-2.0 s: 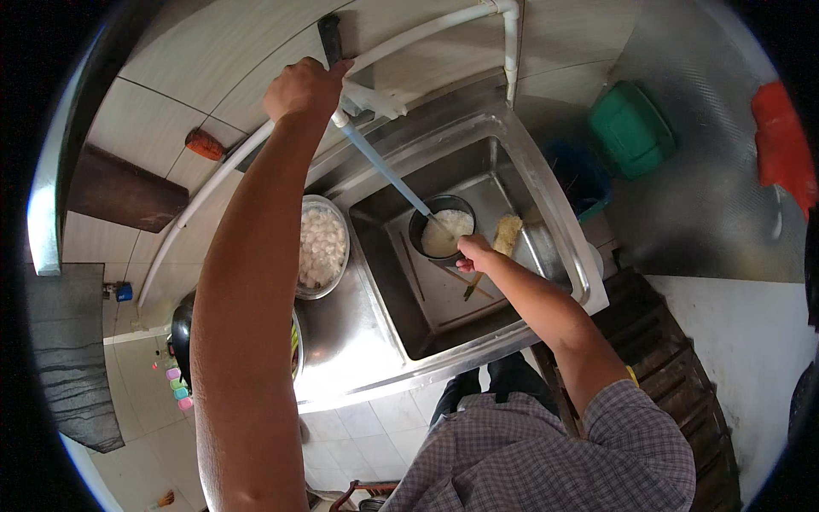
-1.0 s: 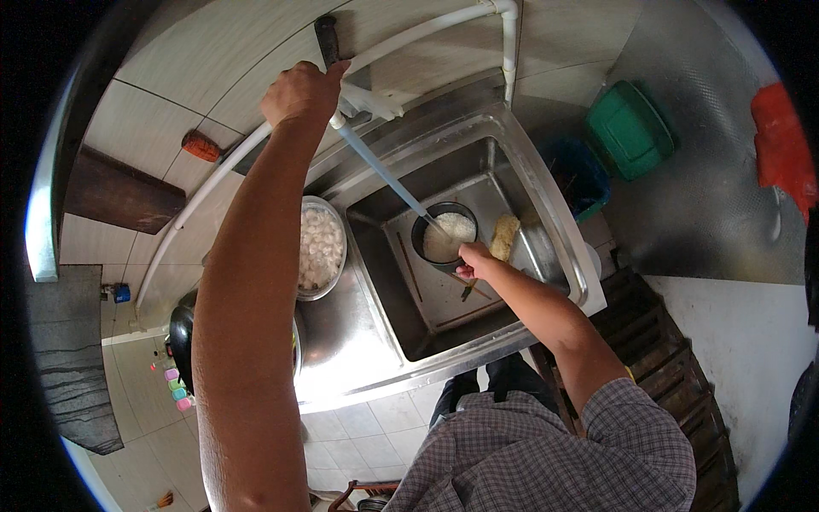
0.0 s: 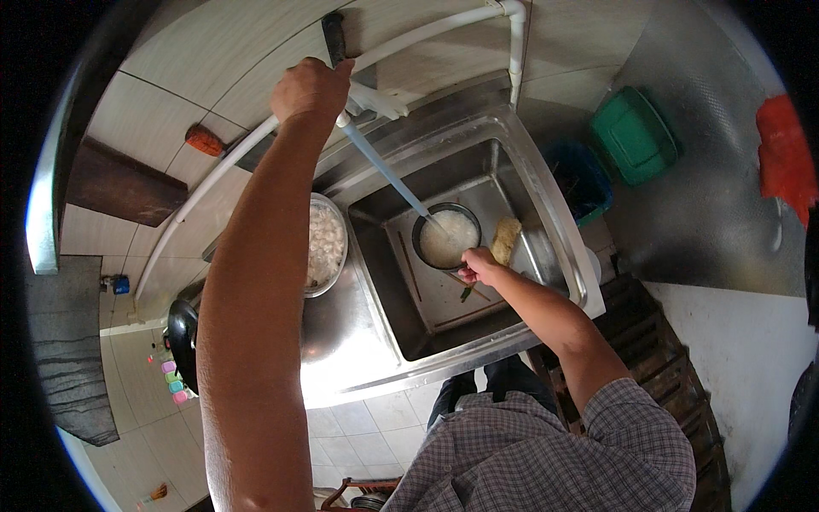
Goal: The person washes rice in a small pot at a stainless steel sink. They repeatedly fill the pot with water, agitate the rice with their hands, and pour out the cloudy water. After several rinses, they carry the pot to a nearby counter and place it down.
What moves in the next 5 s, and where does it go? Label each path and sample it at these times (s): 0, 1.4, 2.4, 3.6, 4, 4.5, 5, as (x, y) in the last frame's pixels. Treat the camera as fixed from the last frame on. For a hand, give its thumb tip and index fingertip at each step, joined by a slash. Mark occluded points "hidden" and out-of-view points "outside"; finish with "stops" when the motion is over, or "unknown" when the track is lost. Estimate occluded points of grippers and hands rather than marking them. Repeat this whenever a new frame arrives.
small black pot: (447, 237) (451, 242) (380, 350) (352, 363) stops
white plastic tap handle: (338, 90) (334, 94) (316, 99) stops
left hand: (352, 63)/(320, 82) (341, 75)/(322, 83) (360, 367)/(354, 351) (352, 332)/(367, 337) (365, 336)/(381, 334) (368, 332)/(371, 330) (350, 334)/(363, 338)
right hand: (462, 257)/(461, 259) (467, 261)/(466, 265) (423, 348)/(426, 349) (369, 328)/(379, 324) (373, 326)/(371, 328) (369, 329)/(371, 327) (355, 335)/(364, 336)

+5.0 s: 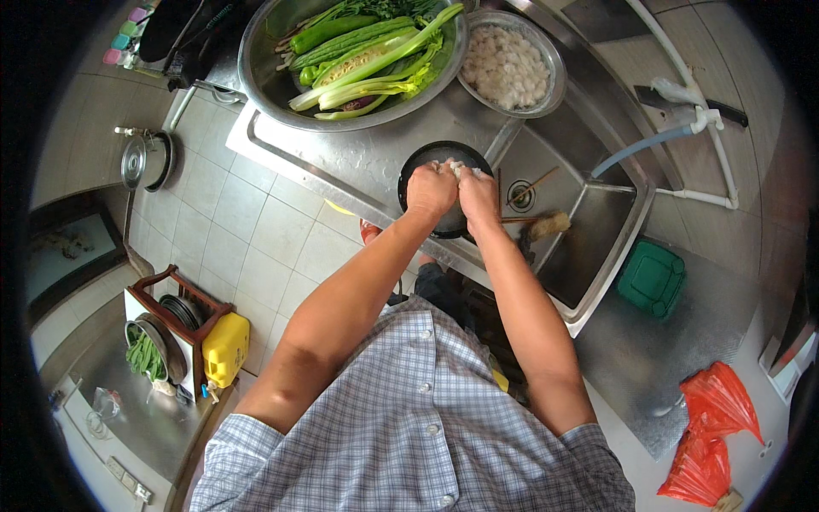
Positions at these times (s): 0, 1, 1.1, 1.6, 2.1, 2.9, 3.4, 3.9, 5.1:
left hand: (453, 159)/(440, 172) (456, 195)/(450, 176) (459, 193)/(456, 172) (458, 170)/(456, 167) (446, 161)/(442, 161) (449, 187)/(454, 162) (458, 202)/(457, 179) (430, 208)/(422, 172) (389, 166)/(378, 152)
right hand: (459, 167)/(452, 173) (481, 164)/(473, 170) (486, 161)/(479, 167) (463, 152)/(460, 168) (430, 178)/(437, 168) (481, 162)/(472, 168) (508, 159)/(485, 175) (476, 231)/(480, 210) (416, 258)/(429, 223)

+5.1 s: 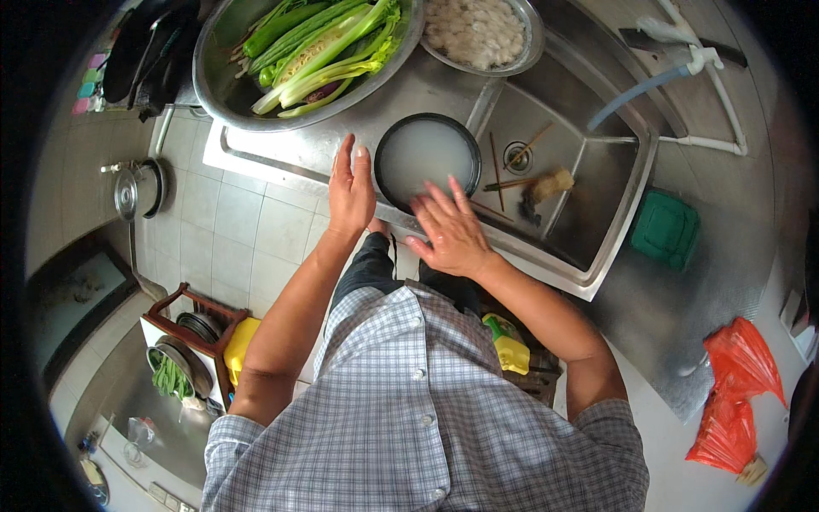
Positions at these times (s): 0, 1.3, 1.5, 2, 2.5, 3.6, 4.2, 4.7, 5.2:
left hand: (362, 151)/(352, 138) (406, 131)/(373, 119) (383, 178)/(370, 163) (467, 207)/(441, 184) (440, 205)/(412, 189) (487, 225)/(453, 207) (513, 216)/(488, 194) (431, 167)/(419, 140) (426, 163)/(399, 119)
right hand: (408, 241)/(417, 202) (493, 181)/(479, 185) (483, 178)/(471, 188) (457, 176)/(448, 186) (461, 177)/(448, 180) (465, 179)/(452, 185) (472, 175)/(461, 181) (453, 121)/(451, 119) (445, 143)/(447, 131)

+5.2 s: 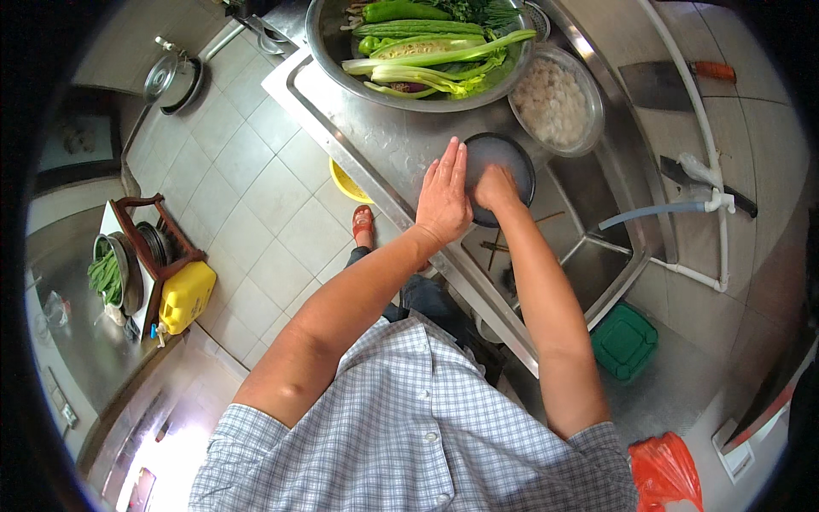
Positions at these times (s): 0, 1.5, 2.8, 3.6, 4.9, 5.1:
left hand: (462, 194)/(462, 145) (443, 183)/(446, 164) (455, 173)/(460, 160) (476, 170)/(483, 149) (447, 170)/(453, 156) (453, 169)/(454, 154)
right hand: (479, 186)/(484, 177) (474, 171)/(480, 170) (559, 197)/(546, 184) (558, 215)/(550, 203) (460, 206)/(494, 169) (464, 206)/(488, 179)

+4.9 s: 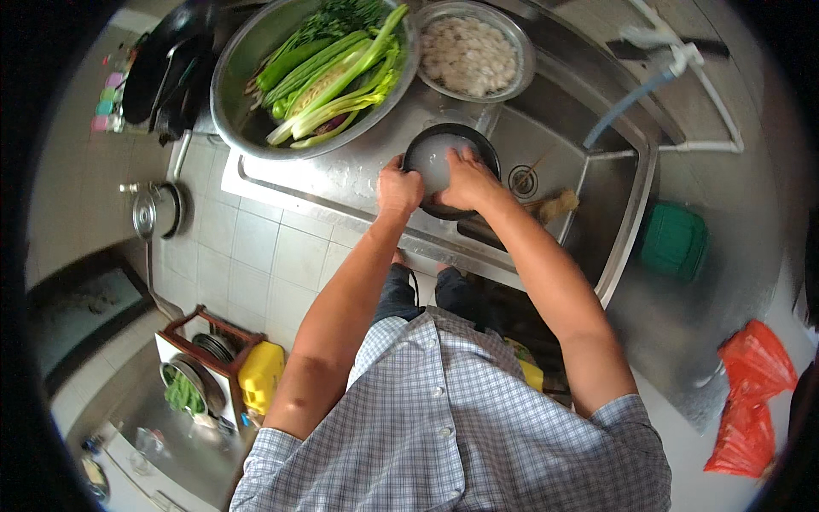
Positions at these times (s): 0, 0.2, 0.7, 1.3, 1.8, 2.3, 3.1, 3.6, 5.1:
right hand: (438, 199)/(452, 147) (445, 194)/(455, 158) (448, 172)/(456, 167) (442, 201)/(461, 178) (444, 182)/(455, 185) (452, 197)/(446, 179) (456, 172)/(456, 167) (449, 191)/(447, 178) (451, 173)/(458, 171)

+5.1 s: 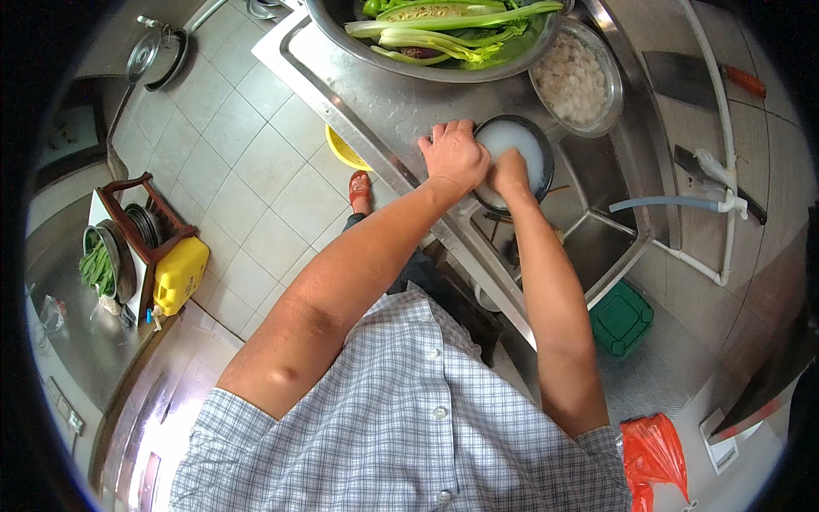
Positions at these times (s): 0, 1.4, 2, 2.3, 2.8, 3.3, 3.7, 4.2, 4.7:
left hand: (475, 145)/(469, 129) (473, 146)/(468, 126) (472, 146)/(466, 125) (470, 146)/(464, 125) (472, 145)/(466, 126) (472, 147)/(464, 129) (459, 151)/(454, 145) (456, 119)/(456, 127) (504, 197)/(488, 204)
right hand: (487, 164)/(493, 165) (485, 162)/(489, 163) (488, 175)/(481, 150) (490, 173)/(493, 159) (487, 167)/(491, 163) (478, 156)/(493, 155) (481, 156)/(503, 139) (512, 156)/(520, 149) (510, 170)/(510, 170)

